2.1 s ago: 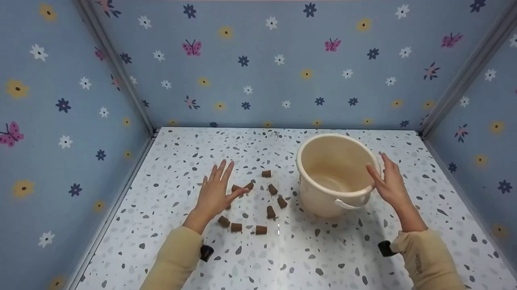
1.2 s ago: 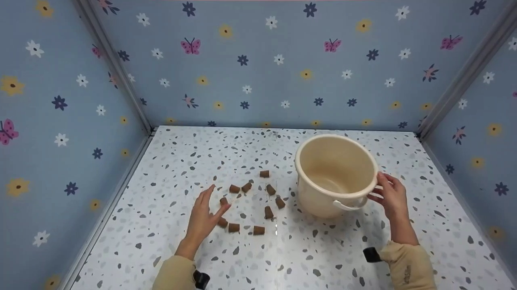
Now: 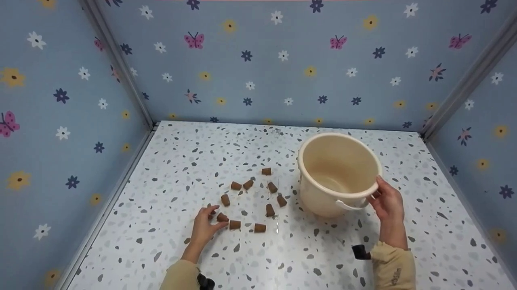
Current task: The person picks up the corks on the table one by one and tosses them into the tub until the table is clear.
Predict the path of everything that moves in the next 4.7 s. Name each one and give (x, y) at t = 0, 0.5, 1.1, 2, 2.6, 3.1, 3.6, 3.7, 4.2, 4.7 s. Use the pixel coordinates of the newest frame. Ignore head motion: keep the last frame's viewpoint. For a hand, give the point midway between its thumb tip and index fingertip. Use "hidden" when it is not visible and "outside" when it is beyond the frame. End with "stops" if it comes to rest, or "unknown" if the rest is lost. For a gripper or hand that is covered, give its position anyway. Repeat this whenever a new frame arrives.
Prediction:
brown cork: (223, 218) (222, 217) (221, 216) (225, 205) (235, 198) (254, 188) (279, 174) (284, 171) (309, 163) (320, 166)
left hand: (217, 211) (219, 213) (217, 211) (222, 201) (231, 193) (250, 183) (276, 169) (281, 167) (306, 159) (321, 155)

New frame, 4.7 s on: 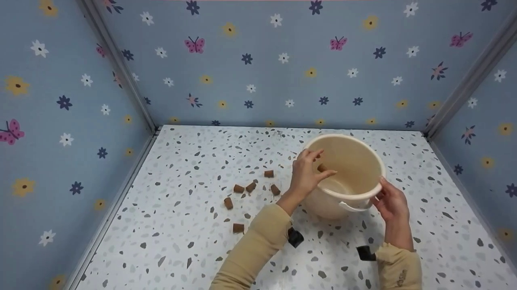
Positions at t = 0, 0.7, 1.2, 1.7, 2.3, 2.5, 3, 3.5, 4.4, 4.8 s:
left hand: (323, 157) (311, 156) (293, 164) (275, 176) (259, 196) (252, 201) (242, 211) (236, 220) stops

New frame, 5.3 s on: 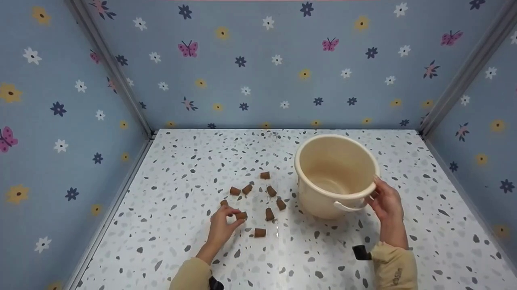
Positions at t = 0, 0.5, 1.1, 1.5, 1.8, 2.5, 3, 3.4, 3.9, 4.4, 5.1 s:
brown cork: (242, 216) (257, 204) (285, 190) (303, 181) (316, 173) hidden hidden hidden hidden hidden hidden
left hand: (238, 212) (254, 201) (281, 187) (299, 178) (312, 171) (326, 164) (321, 161) (311, 164) (294, 171) (276, 181) (261, 201)

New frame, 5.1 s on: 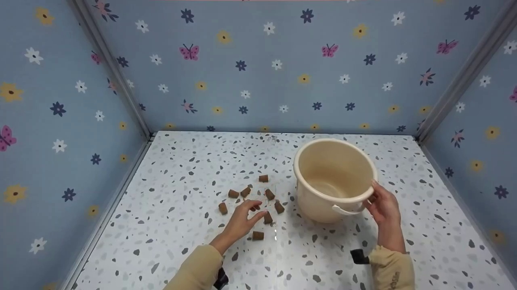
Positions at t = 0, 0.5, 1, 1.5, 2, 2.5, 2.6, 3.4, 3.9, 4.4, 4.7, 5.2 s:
brown cork: (258, 236) (258, 236) (258, 236) (258, 235) (259, 235) (261, 227) (261, 224) (273, 204) (290, 198) (311, 186) (318, 177) hidden
left hand: (259, 204) (255, 218) (254, 229) (253, 231) (253, 231) (255, 224) (256, 221) (267, 202) (284, 195) (305, 184) (313, 175) (320, 166)

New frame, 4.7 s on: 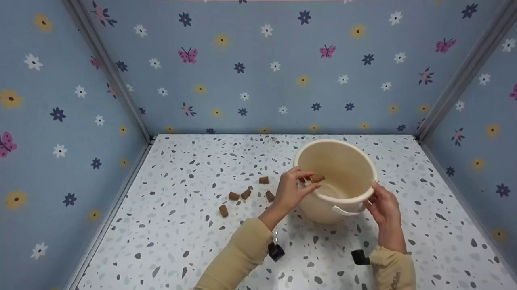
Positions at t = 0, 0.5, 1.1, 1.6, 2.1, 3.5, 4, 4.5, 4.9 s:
left hand: (312, 176) (319, 167) (303, 164) (287, 167) (274, 173) (230, 194) (221, 205) stops

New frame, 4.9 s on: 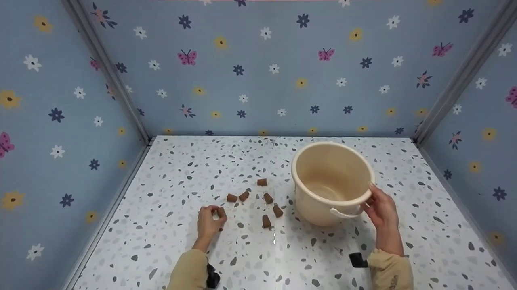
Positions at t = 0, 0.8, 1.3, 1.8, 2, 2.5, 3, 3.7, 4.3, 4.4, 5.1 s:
brown cork: (221, 213) (223, 204) (235, 192) (254, 178) (264, 173) (290, 168) (307, 170) hidden hidden hidden hidden
left hand: (216, 209) (218, 200) (232, 189) (251, 175) (260, 170) (286, 165) (304, 168) (300, 162) (280, 168) (277, 171) (250, 179)

